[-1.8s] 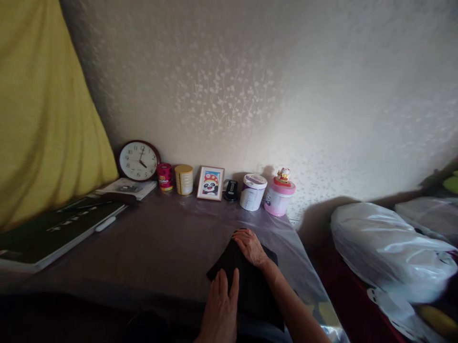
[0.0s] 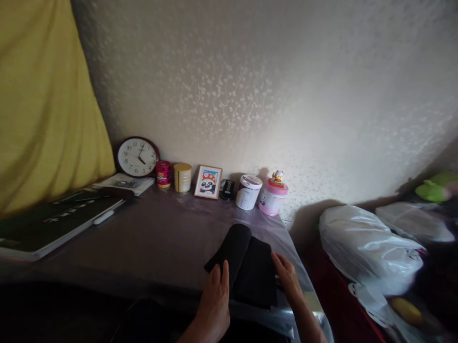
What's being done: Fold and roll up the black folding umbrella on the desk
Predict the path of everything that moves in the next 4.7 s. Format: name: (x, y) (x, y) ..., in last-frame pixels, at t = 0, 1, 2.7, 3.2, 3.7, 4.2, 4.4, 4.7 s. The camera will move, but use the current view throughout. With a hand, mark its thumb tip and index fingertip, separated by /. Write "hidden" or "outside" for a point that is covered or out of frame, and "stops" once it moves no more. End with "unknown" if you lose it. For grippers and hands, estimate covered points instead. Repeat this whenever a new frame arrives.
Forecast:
left hand: (215, 305)/(226, 264) (220, 302)/(226, 268) (223, 289)/(227, 262) (217, 302)/(223, 263) stops
right hand: (271, 253)/(267, 256) (234, 232)/(236, 229) (246, 230)/(242, 226) (267, 253)/(263, 258) (267, 243)/(263, 253) (268, 249)/(267, 258) (266, 247)/(266, 259) (261, 237)/(258, 244)

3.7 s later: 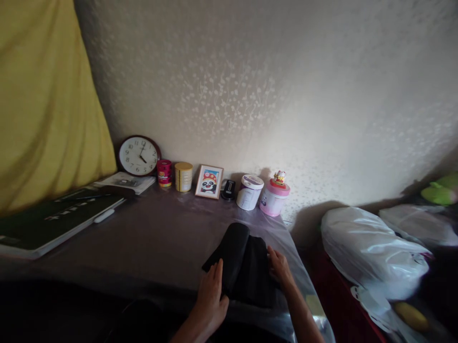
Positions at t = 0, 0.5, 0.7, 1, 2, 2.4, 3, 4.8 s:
left hand: (215, 297)/(220, 261) (216, 298)/(220, 261) (215, 299)/(220, 262) (216, 301)/(221, 262) (220, 280)/(221, 266) (219, 293)/(229, 264) (208, 307)/(224, 262) (211, 296)/(216, 257)
right hand: (268, 244)/(264, 254) (269, 250)/(268, 259) (267, 249)/(267, 260) (262, 238)/(258, 246) (229, 238)/(224, 237) (229, 251)/(221, 249) (237, 244)/(230, 240) unknown

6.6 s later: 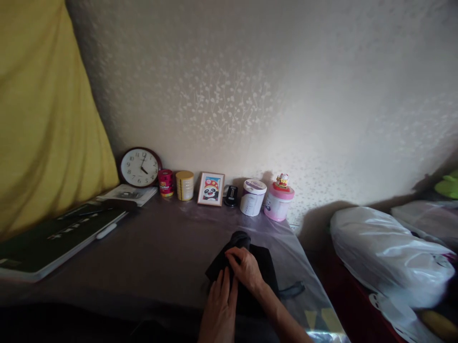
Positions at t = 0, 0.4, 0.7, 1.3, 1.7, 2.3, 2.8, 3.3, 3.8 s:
left hand: (221, 307)/(236, 276) (222, 312)/(235, 276) (224, 316)/(236, 277) (217, 322)/(233, 276) (216, 323)/(232, 275) (214, 322)/(231, 276) (216, 324)/(230, 276) (217, 316)/(224, 279) (224, 307)/(231, 274)
right hand: (230, 253)/(225, 256) (240, 238)/(235, 233) (239, 246)/(233, 243) (272, 245)/(268, 250) (268, 255)/(266, 258) (263, 254)/(263, 255) (249, 238)/(247, 246) (232, 241)/(230, 245) (223, 258)/(218, 259)

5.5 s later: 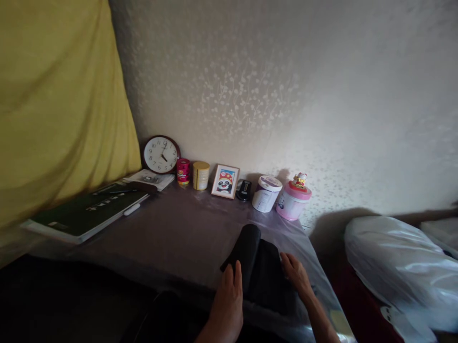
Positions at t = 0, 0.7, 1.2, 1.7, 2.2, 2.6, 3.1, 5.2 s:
left hand: (225, 301)/(237, 265) (225, 299)/(238, 265) (228, 294)/(235, 261) (226, 298)/(236, 264) (227, 294)/(234, 271) (242, 286)/(246, 271) (235, 286)/(242, 262) (229, 298)/(234, 258)
right hand: (282, 253)/(277, 257) (278, 247)/(273, 259) (277, 252)/(273, 261) (262, 228)/(257, 234) (240, 235)/(241, 227) (237, 239)/(235, 233) (247, 252)/(240, 246) (276, 261)/(271, 257)

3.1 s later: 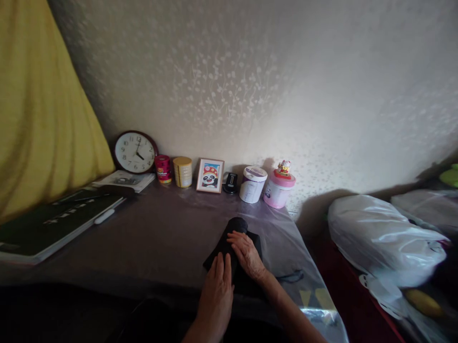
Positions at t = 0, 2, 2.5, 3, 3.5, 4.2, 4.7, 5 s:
left hand: (223, 281)/(229, 256) (217, 294)/(221, 253) (219, 297)/(218, 259) unknown
right hand: (234, 245)/(226, 241) (264, 251)/(258, 247) (256, 241)/(258, 249) (228, 231)/(230, 231) (220, 235)/(218, 244) (223, 239)/(217, 243) (251, 222)/(246, 224) (267, 239)/(262, 245)

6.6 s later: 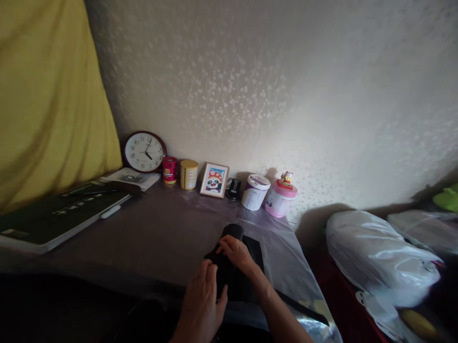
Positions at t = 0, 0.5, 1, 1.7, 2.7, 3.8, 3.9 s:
left hand: (220, 286)/(220, 269) (224, 288)/(226, 271) (223, 290)/(226, 264) (222, 290)/(223, 263) (218, 301)/(223, 262) (215, 299)/(217, 259) (214, 298)/(220, 258)
right hand: (222, 241)/(218, 248) (217, 254)/(210, 257) (221, 252)/(215, 253) (224, 244)/(217, 245) (256, 245)/(254, 249) (221, 241)/(219, 239) (221, 241)/(218, 241)

